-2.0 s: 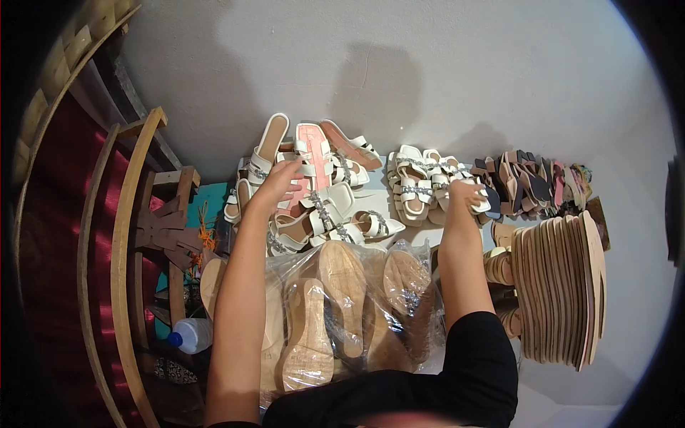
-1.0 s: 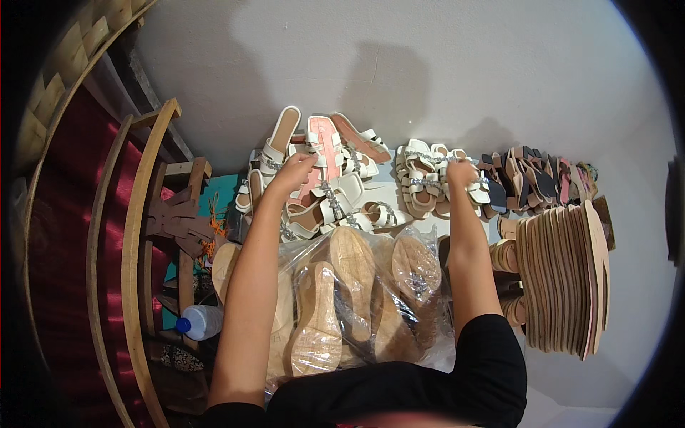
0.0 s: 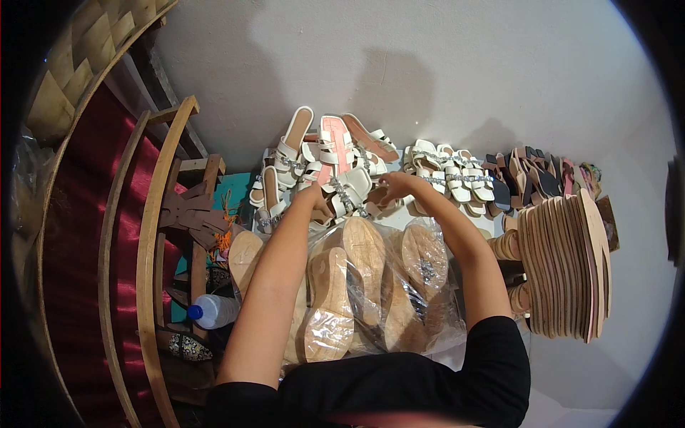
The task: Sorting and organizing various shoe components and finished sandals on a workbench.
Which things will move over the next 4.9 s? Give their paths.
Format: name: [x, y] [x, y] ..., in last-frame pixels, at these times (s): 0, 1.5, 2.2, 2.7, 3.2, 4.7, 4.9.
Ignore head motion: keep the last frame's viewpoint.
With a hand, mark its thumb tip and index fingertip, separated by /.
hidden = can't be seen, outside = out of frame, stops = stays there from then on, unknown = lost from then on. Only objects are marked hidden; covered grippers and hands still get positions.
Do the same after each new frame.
pair of white jeweled sandals: [340, 197] [379, 116] [366, 121] [367, 114] [355, 131] [480, 166] [474, 167]
left hand: [329, 216]/[317, 184] [332, 142]/[332, 138] [320, 137]/[316, 129] [320, 133]/[313, 126] [316, 136]/[307, 128] [332, 144]/[327, 141] [331, 146]/[326, 143]
right hand: [384, 201]/[380, 179] [397, 108]/[398, 107] [421, 108]/[396, 103] [413, 106]/[386, 99] [411, 105]/[405, 105] [498, 184]/[496, 189] [490, 185]/[493, 194]

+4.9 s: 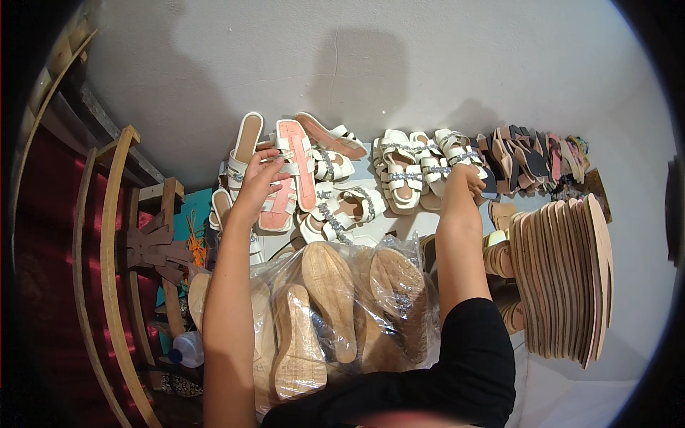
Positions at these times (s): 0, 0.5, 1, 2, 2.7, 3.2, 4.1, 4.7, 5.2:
pair of white jeweled sandals: [344, 214] [344, 214] [333, 218] [303, 148] [306, 148] [433, 137] [442, 155] [444, 163] [444, 163]
left hand: [284, 157]/[281, 152] [296, 169]/[292, 166] [295, 169]/[289, 165] [253, 139]/[263, 135] [248, 144]/[257, 134] [257, 140]/[265, 137] [278, 150]/[279, 148] [262, 179]/[257, 172] [278, 198]/[266, 192]
right hand: [477, 172]/[481, 182] [367, 191]/[361, 162] [355, 226]/[343, 194] [341, 147]/[358, 104] [360, 119]/[358, 119] [449, 155]/[454, 158] [447, 166]/[455, 185] [313, 138]/[314, 127] [304, 154]/[323, 130]

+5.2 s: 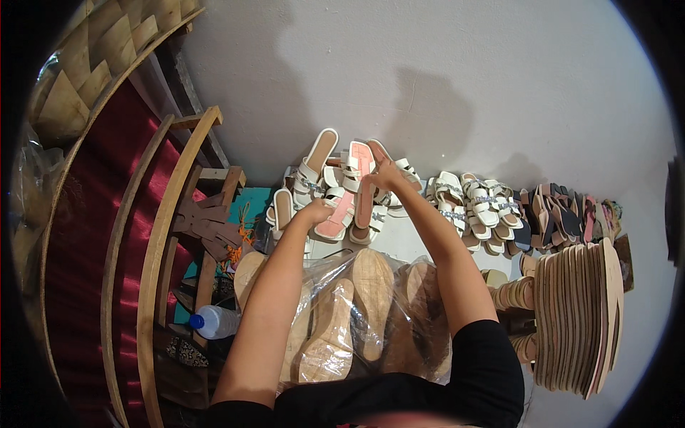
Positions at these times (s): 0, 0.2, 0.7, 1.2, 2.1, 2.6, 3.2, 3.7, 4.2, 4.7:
white sandal with pink sole: [362, 180] [368, 179] [383, 172] [425, 133] [442, 149] [422, 174] [475, 193] [466, 210] [459, 205] [459, 205]
white sandal with pink sole: [336, 209] [343, 208] [350, 198] [367, 143] [377, 141] [365, 156] [463, 174] [457, 189] [455, 182] [455, 182]
left hand: [337, 211]/[326, 204] [339, 216]/[323, 205] [334, 211]/[331, 191] [334, 167]/[338, 150] [349, 145]/[350, 140] [343, 147]/[339, 146] [359, 165]/[356, 164] [352, 164]/[353, 165] [346, 161]/[344, 164] [327, 166]/[324, 166]
right hand: [367, 179]/[387, 162] [382, 176]/[395, 165] [364, 171]/[391, 162] [403, 132]/[398, 118] [428, 143]/[433, 122] [423, 158]/[422, 164] [486, 195]/[495, 203] [472, 220]/[476, 226] [461, 195]/[473, 195] [398, 179]/[409, 163]

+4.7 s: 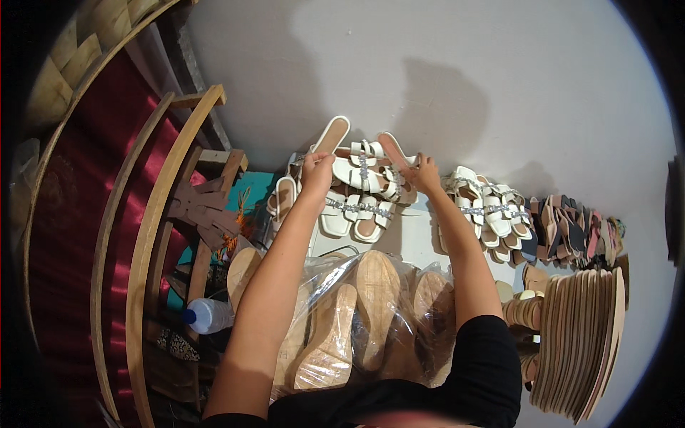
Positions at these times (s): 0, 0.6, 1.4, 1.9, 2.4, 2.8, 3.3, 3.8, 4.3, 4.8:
white sandal with pink sole: [400, 158] [403, 143] [334, 236] stops
pair of white jeweled sandals: [369, 175] [369, 175] [372, 174] [368, 173] [365, 164] [362, 159] [439, 195] [428, 206] [418, 208] [419, 222]
left hand: [333, 155]/[328, 154] [334, 153]/[327, 152] [322, 155]/[302, 152] [328, 154]/[311, 152] [327, 146]/[317, 135] [321, 137]/[314, 128] [353, 152]/[339, 141] [353, 154]/[341, 147] [343, 154]/[329, 147] [347, 155]/[335, 148]
right hand: [405, 173]/[418, 157] [411, 161]/[419, 151] [390, 201]/[396, 168] [387, 206]/[396, 172] [394, 194]/[399, 150] [384, 193]/[396, 136] [418, 189]/[432, 195] [413, 208]/[441, 205] [399, 208]/[413, 202] [374, 198]/[388, 200]

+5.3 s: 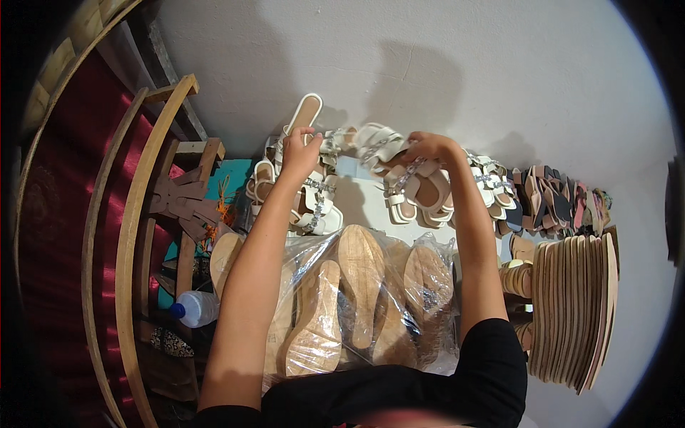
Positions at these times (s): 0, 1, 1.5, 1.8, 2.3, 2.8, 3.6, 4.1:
white sandal with pink sole: [318, 215] [318, 215] [318, 215] [318, 215] [318, 215] [323, 174] [392, 105] [410, 112]
pair of white jeweled sandals: [401, 166] [403, 174] [407, 179] stops
white jeweled sandal with tan insole: [345, 139] [345, 139] [318, 142] [275, 126] [275, 99] [285, 85] [359, 107] [416, 122]
left hand: [319, 136]/[308, 131] [315, 138]/[306, 132] [310, 141]/[293, 131] [312, 122]/[299, 126] [271, 126]/[267, 120] [266, 114]/[260, 120] [300, 111]/[289, 110] [303, 110]/[301, 110]
right hand: [404, 160]/[407, 148] [386, 179]/[396, 157] [347, 151]/[353, 145] [347, 123]/[346, 113] [316, 209]/[328, 215] [341, 151]/[346, 145] [409, 98]/[424, 85] [389, 111]/[432, 86]

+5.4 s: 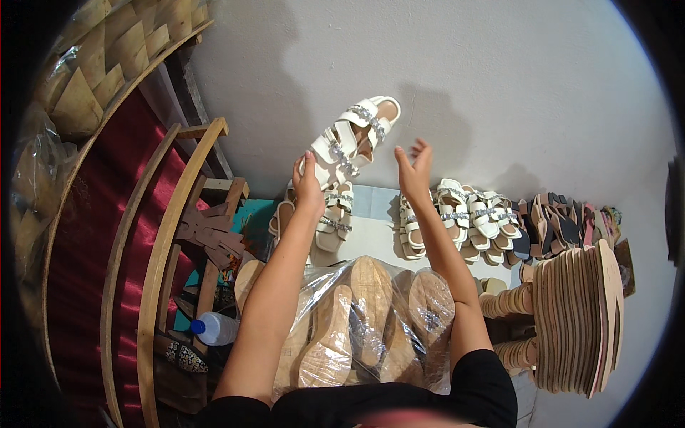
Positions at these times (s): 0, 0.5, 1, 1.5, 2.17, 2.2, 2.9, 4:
white sandal with pink sole: [366, 125] [381, 158] [390, 199] [385, 198] [384, 208] [383, 208] [383, 205] hidden
white jeweled sandal with tan insole: [340, 155] [380, 191] [387, 225] [383, 225] [381, 233] stops
pair of white jeweled sandals: [335, 216] [335, 216] [335, 216] [335, 216] [335, 216] [335, 216] [323, 215] [387, 200]
left hand: [311, 152]/[316, 154] [369, 196]/[359, 182] [339, 173]/[335, 171] [338, 172]/[335, 171] [335, 175]/[330, 172] [331, 173]/[325, 171] [294, 171]/[286, 172] [297, 171]/[294, 170]
right hand: [396, 149]/[416, 142] [386, 177]/[400, 168] [386, 212]/[404, 199] [381, 233]/[393, 211] [386, 240]/[400, 216] [385, 239]/[398, 215] [335, 224]/[348, 224] [393, 209]/[403, 204]

